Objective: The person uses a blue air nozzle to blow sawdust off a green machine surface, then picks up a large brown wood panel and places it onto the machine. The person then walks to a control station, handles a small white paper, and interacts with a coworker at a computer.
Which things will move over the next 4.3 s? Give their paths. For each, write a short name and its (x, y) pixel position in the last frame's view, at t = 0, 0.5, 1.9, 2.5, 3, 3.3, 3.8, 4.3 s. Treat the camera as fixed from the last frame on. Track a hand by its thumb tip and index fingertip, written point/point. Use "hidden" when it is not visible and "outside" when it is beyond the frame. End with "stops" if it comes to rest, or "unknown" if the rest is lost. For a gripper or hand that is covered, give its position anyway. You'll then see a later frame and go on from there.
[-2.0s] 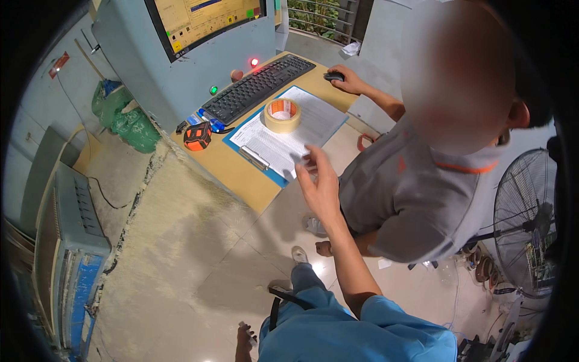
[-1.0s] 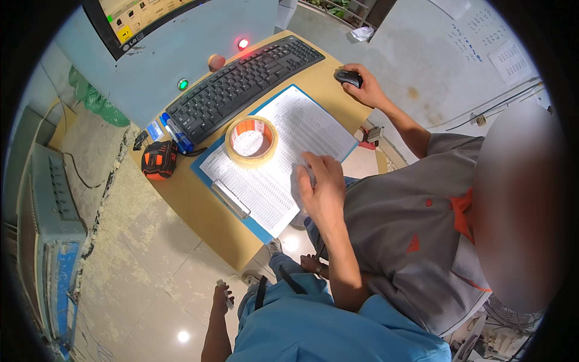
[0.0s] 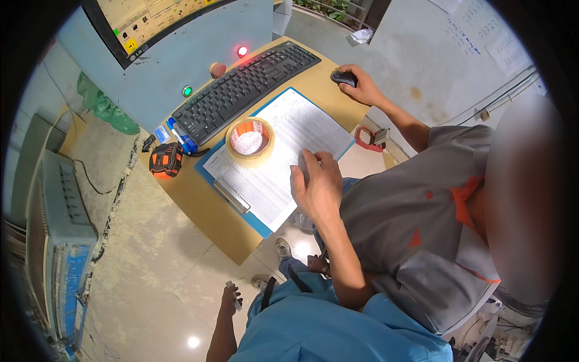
right hand: (297, 170)/(307, 152) (290, 183)/(302, 165) unknown

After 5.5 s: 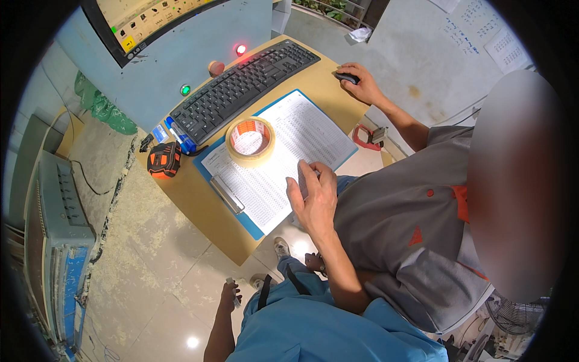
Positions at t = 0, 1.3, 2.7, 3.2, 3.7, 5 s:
roll of tan adhesive tape: (250, 141) (250, 141) (250, 141) (250, 141) (275, 125) (264, 146)
folded strip of white printed labels: (233, 293) (233, 293) (232, 296) (230, 302) (224, 291) (224, 299)
left hand: (235, 284)/(233, 282) (233, 283)/(232, 281) (232, 288)/(231, 285) (229, 293)/(228, 290) (215, 285)/(219, 276) (195, 290)/(218, 273)
right hand: (292, 183)/(304, 165) (292, 175)/(303, 153) (289, 178)/(303, 157) (272, 184)/(279, 155) (277, 151)/(280, 139) (264, 209)/(249, 198)

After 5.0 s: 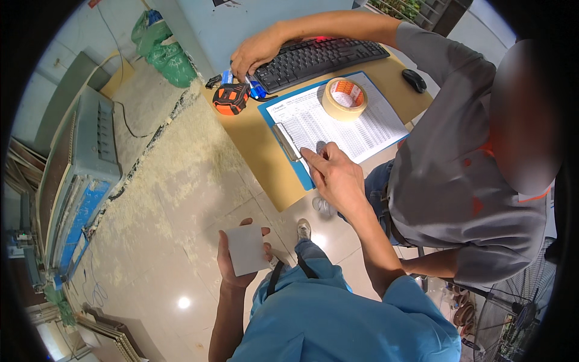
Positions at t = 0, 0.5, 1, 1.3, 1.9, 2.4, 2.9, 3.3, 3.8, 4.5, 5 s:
folded strip of white printed labels: (246, 249) (244, 242) (243, 251) (249, 262) (257, 308) (260, 305) (239, 314) (216, 321) (226, 321) (224, 356) (198, 351)
left hand: (220, 231)/(249, 221) (217, 225)/(246, 213) (214, 237)/(240, 224) (218, 249)/(246, 233) (230, 293)/(257, 279) (232, 293)/(255, 271) (206, 305)/(235, 279) (180, 312)/(204, 286) (187, 314)/(209, 291) (201, 358)/(212, 325) (153, 333)/(164, 305)
right hand: (315, 167)/(305, 152) (317, 170)/(306, 155) (317, 171)/(305, 156) (315, 175)/(309, 159) (264, 321)/(258, 296) (269, 324)/(251, 289) (258, 321)/(242, 293) (245, 320)/(235, 320) (254, 322)/(256, 320) (245, 353)/(238, 343) outside

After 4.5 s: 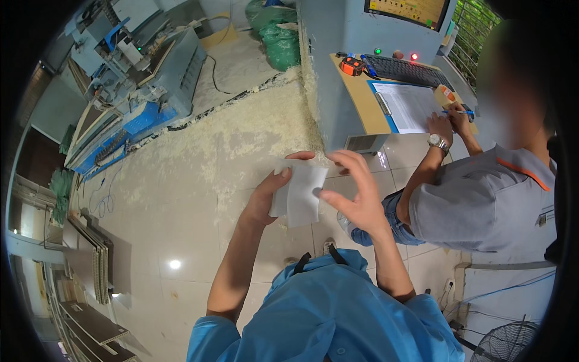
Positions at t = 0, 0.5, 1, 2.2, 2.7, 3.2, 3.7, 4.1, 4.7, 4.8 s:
folded strip of white printed labels: (299, 192) (282, 170) (286, 155) (314, 165) (307, 171) (311, 175) (316, 170) (305, 173) (317, 171) (322, 173)
left hand: (287, 168)/(308, 156) (247, 135)/(279, 121) (245, 112)/(280, 96) (291, 167)/(304, 135) (275, 151)/(296, 135) (282, 153)/(295, 134) (313, 173)/(315, 140) (291, 158)/(290, 132) (313, 164)/(320, 148) (312, 159)/(325, 152)
right hand: (326, 191)/(330, 170) (320, 226)/(311, 215) (312, 214)/(310, 200) (344, 173)/(340, 158) (336, 187)/(332, 182) (341, 185)/(344, 190) (332, 174)/(338, 171) (334, 199)/(332, 185) (337, 182)/(343, 175) (342, 176)/(349, 170)

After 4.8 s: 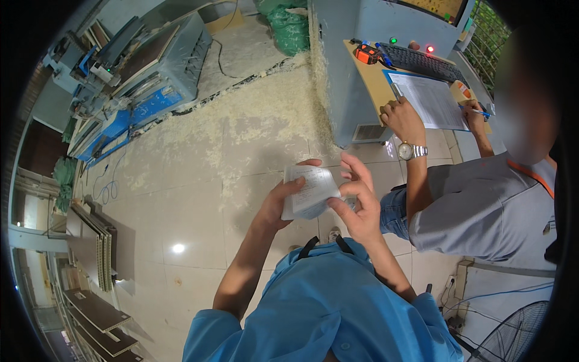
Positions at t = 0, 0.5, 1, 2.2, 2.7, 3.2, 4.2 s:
folded strip of white printed labels: (309, 191) (320, 182) (306, 179) (296, 190) (320, 180) (321, 167) (261, 221)
left hand: (298, 175)/(317, 162) (280, 156)/(306, 146) (269, 145)/(292, 128) (248, 152)/(256, 132) (293, 170)/(300, 143) (286, 161)/(301, 145) (235, 212)/(228, 193)
right hand: (331, 197)/(339, 192) (364, 169)/(363, 159) (331, 190)/(335, 172) (357, 221)/(355, 217) (355, 194)/(356, 186) (346, 168)/(343, 165) (288, 225)/(292, 226)

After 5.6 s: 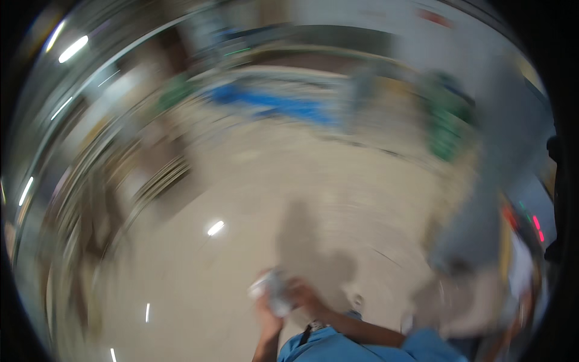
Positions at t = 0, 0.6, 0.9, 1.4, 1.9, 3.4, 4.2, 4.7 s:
folded strip of white printed labels: (273, 292) (407, 262) (469, 226) (509, 169) (520, 107) (518, 77) (516, 73) (502, 84)
left hand: (270, 292)/(275, 278) (396, 263)/(399, 258) (460, 226)/(461, 224) (500, 162)/(502, 164) (509, 74)/(506, 69) (515, 69)/(512, 70) (509, 66)/(508, 66) (491, 68)/(496, 73)
right hand: (289, 288)/(288, 284) (412, 268)/(409, 266) (475, 233)/(473, 233) (515, 169)/(513, 169) (523, 106)/(523, 109) (520, 74)/(523, 80) (518, 72)/(521, 78) (505, 82)/(506, 85)

